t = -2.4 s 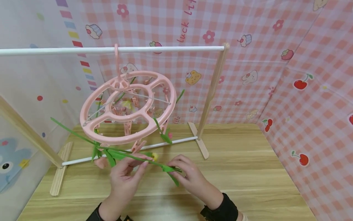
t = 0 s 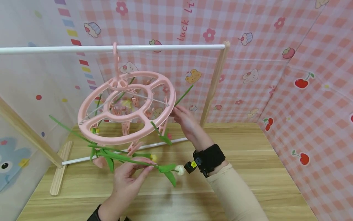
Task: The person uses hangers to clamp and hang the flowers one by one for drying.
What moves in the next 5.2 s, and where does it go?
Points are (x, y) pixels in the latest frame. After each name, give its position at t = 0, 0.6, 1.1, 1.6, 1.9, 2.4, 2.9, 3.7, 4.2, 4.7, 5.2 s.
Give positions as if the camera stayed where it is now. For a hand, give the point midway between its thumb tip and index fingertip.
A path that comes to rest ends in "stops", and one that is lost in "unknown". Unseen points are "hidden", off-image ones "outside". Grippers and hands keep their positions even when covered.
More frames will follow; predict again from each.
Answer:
white artificial tulip with green stem: (145, 163) (145, 167) (145, 168) (143, 164) (143, 165) (138, 163) (133, 161) (129, 139) (123, 143) (126, 144) (122, 142)
pink round clip hanger with tulips: (127, 106) (130, 106) (128, 108) (126, 111) (125, 112) (125, 112) (120, 113) stops
left hand: (152, 162) (159, 167) (161, 168) (162, 167) (161, 166) (156, 161) (157, 159) (149, 144) (143, 143) stops
right hand: (171, 107) (172, 116) (168, 122) (161, 133) (156, 129) (153, 128) (150, 135) (150, 133) (167, 115) (172, 107) (173, 115)

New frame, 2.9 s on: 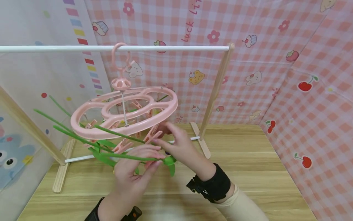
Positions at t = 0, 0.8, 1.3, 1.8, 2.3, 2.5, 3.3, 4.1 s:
white artificial tulip with green stem: (138, 158) (134, 137) (128, 140) (131, 142) (128, 139) (128, 152) (151, 146) (141, 144)
pink round clip hanger with tulips: (125, 111) (125, 111) (126, 111) (125, 111) (126, 112) (128, 111) (127, 112) (133, 107)
left hand: (161, 157) (153, 142) (147, 141) (147, 143) (147, 143) (152, 151) (166, 157) (152, 149)
right hand: (153, 133) (154, 132) (170, 114) (175, 107) (176, 115) (177, 116) (175, 124) (166, 139)

